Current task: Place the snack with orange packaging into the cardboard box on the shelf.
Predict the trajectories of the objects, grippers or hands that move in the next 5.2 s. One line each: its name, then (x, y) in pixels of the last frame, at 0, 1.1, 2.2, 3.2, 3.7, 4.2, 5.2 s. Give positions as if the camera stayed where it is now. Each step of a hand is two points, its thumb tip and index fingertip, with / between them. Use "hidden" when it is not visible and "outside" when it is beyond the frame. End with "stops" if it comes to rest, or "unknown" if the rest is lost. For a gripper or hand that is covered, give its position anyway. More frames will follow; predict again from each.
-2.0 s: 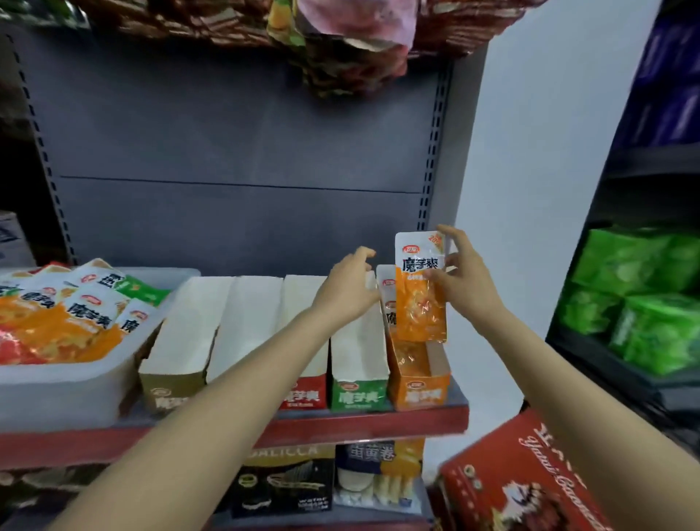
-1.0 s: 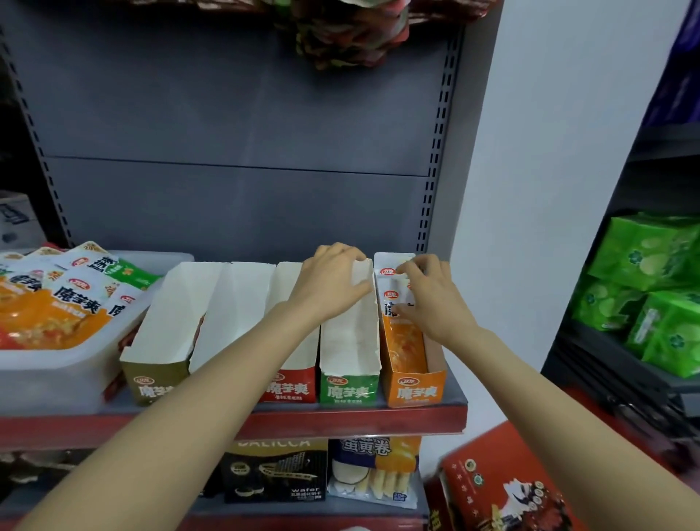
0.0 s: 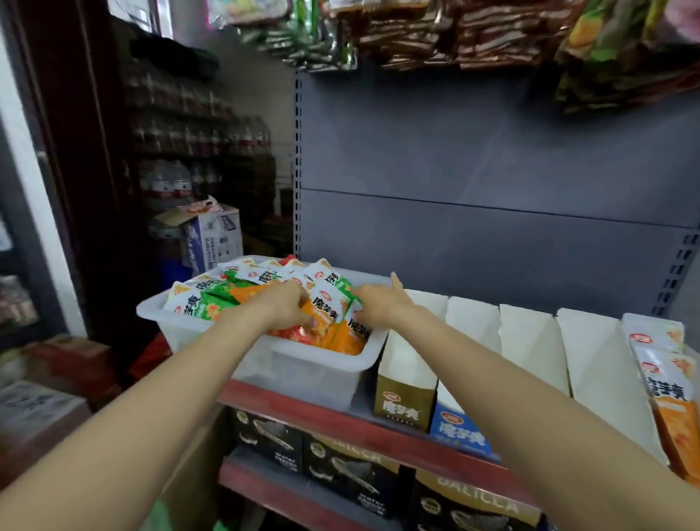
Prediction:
orange snack packet: (320, 310) (492, 296) (692, 414) (683, 425) (683, 425) (683, 425) hidden
orange snack packet: (349, 332) (349, 332) (349, 332) (349, 332) (349, 328) (372, 277) outside
left hand: (316, 321)/(301, 308) (497, 294)/(485, 283) (638, 371)/(631, 381) (337, 309)/(323, 283) (322, 324)/(310, 285) (370, 275)/(363, 273) (666, 379)/(621, 346)
right hand: (362, 305)/(356, 305) (518, 273)/(518, 260) (682, 378)/(687, 346) (374, 304)/(372, 288) (350, 302)/(356, 301) (397, 243)/(399, 238) outside

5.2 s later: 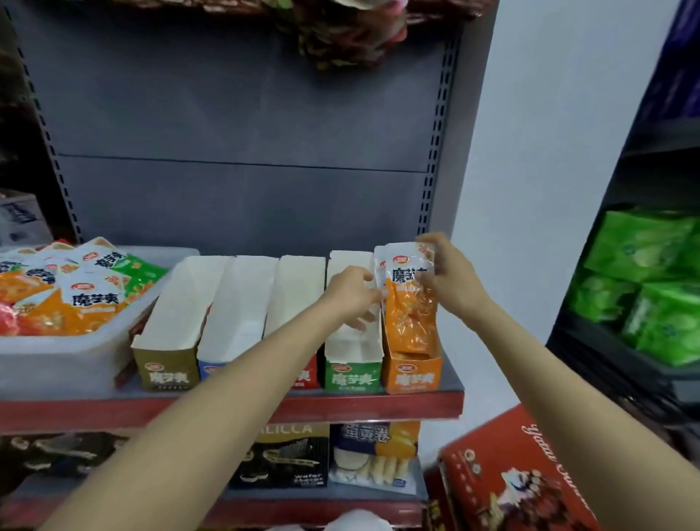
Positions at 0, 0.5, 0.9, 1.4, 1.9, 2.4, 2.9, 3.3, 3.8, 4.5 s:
orange snack packet: (411, 298) (405, 325) (400, 314) (400, 314) (400, 314) (400, 314) (400, 314) (400, 314) hidden hidden
orange snack packet: (77, 304) (77, 304) (77, 304) (77, 304) (89, 303) (70, 260) (285, 263) (426, 259) (403, 315) (402, 333)
left hand: (387, 292)/(370, 273) (385, 293)/(376, 283) (266, 250)/(269, 256) (55, 298)/(33, 251) (55, 308)/(35, 273) (77, 240)/(83, 202) (284, 245)/(280, 217) (371, 282)/(366, 254) (383, 305)/(377, 266) (196, 248)/(203, 239)
right hand: (417, 270)/(417, 239) (402, 303)/(402, 273) (295, 265)/(288, 262) (85, 291)/(103, 253) (95, 280)/(96, 256) (128, 221)/(128, 207) (305, 240)/(305, 234) (439, 234)/(446, 224) (405, 295)/(411, 258) (233, 265)/(225, 260)

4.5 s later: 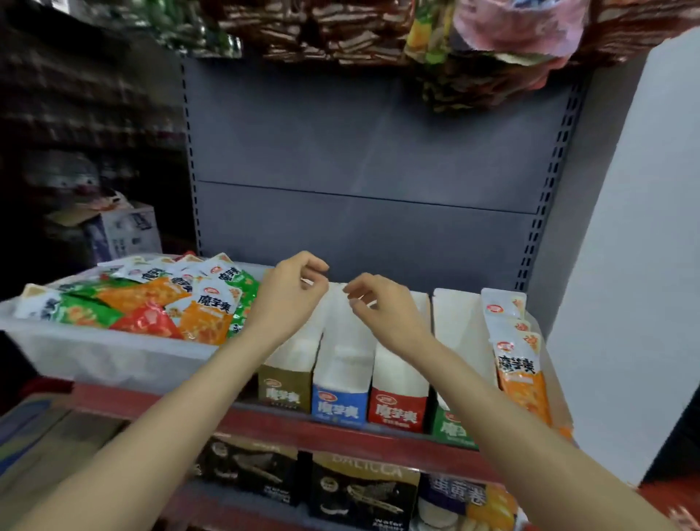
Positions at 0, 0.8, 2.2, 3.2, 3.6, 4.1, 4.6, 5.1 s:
orange snack packet: (208, 313) (209, 313) (545, 330) (519, 368) stops
orange snack packet: (144, 294) (144, 294) (144, 294) (144, 294) (144, 294) (162, 283) (166, 237) (367, 260)
left hand: (323, 277)/(329, 269) (196, 300)/(187, 278) (481, 326)/(471, 301) (353, 278)/(356, 286) (176, 281)/(168, 262) (173, 294)/(154, 268) (185, 237)/(175, 232) (343, 262)/(348, 247)
right hand: (351, 296)/(342, 289) (207, 302)/(229, 279) (544, 307)/(568, 266) (386, 312)/(389, 287) (220, 292)/(237, 265) (180, 316)/(198, 273) (187, 242)/(198, 235) (380, 258)/(385, 235)

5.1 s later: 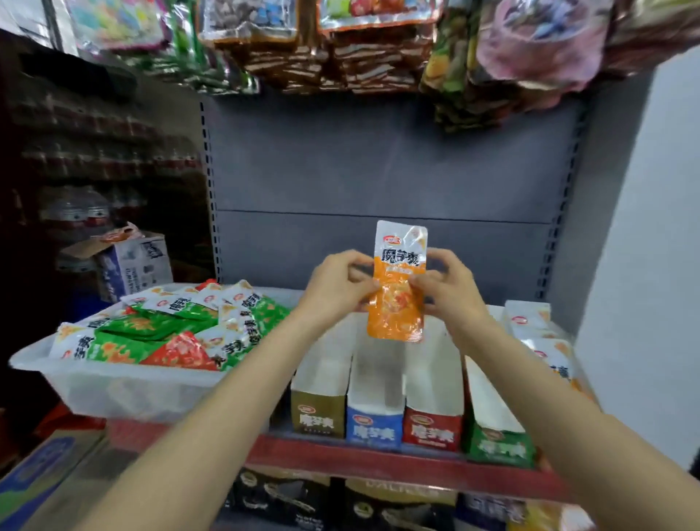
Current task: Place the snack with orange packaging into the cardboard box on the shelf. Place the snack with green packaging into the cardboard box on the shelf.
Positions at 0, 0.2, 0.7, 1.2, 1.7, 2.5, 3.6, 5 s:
orange snack packet: (398, 281) (503, 305) (571, 359) (566, 388) stops
green snack packet: hidden hidden hidden hidden hidden (265, 330) (331, 295) (485, 333)
left hand: (373, 285)/(377, 269) (451, 297)/(451, 280) (533, 351)/(534, 344) (521, 333)/(517, 312) (321, 303)/(322, 290) (227, 354)/(220, 314) (332, 298)/(308, 272) (458, 310)/(467, 302)
right hand: (410, 278)/(412, 255) (511, 298)/(530, 248) (570, 344)/(576, 288) (548, 373)/(553, 327) (356, 314)/(347, 305) (270, 351)/(266, 303) (357, 303)/(361, 274) (482, 302)/(481, 294)

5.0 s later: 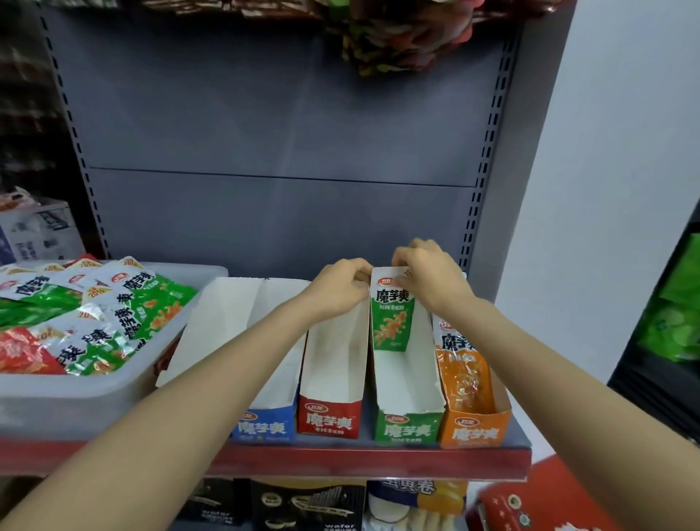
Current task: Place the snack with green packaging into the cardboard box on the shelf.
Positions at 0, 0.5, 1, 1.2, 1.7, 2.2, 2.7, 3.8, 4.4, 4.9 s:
green snack packet: (115, 326) (115, 326) (115, 326) (115, 326) (115, 326) (127, 334) (119, 306) (386, 266) (398, 311) (387, 315)
left hand: (367, 284)/(379, 275) (369, 283)/(374, 272) (329, 271)/(335, 257) (238, 275)/(244, 260) (84, 338)/(62, 295) (91, 331)/(61, 306) (94, 320)/(70, 295) (378, 260)/(370, 201) (385, 277)/(396, 261) (368, 269)/(370, 250)
right hand: (395, 274)/(396, 266) (394, 266)/(394, 272) (352, 267)/(345, 258) (271, 274)/(265, 263) (135, 318)/(129, 290) (152, 338)/(149, 287) (149, 285)/(160, 265) (392, 280)/(403, 201) (421, 265)/(414, 263) (397, 271)/(387, 252)

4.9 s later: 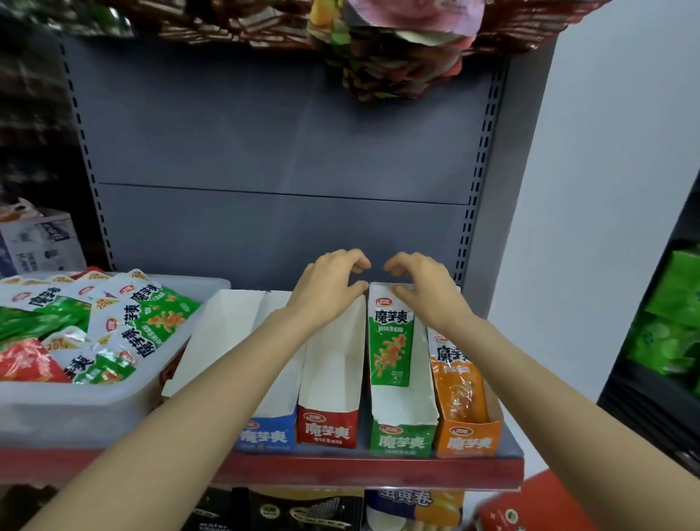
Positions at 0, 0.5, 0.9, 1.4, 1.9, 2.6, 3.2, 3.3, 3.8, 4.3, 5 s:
green snack packet: (160, 308) (160, 308) (160, 308) (166, 308) (206, 256) (396, 278) (391, 336) (391, 336) (392, 319) stops
left hand: (365, 281)/(367, 264) (124, 295)/(120, 275) (102, 337)/(95, 298) (87, 308)/(83, 293) (146, 259)/(140, 238) (365, 266)/(373, 250) (373, 296)/(381, 281) (375, 294)/(381, 270) (247, 282)/(250, 275) (155, 329)/(160, 329) (156, 293)/(159, 283)
right hand: (393, 283)/(384, 266) (187, 299)/(184, 277) (144, 343)/(141, 302) (142, 311)/(142, 290) (193, 253)/(203, 245) (399, 283)/(413, 222) (407, 299)/(405, 292) (405, 297)/(403, 287) (276, 295)/(271, 285) (209, 302)/(190, 307) (225, 302)/(202, 286)

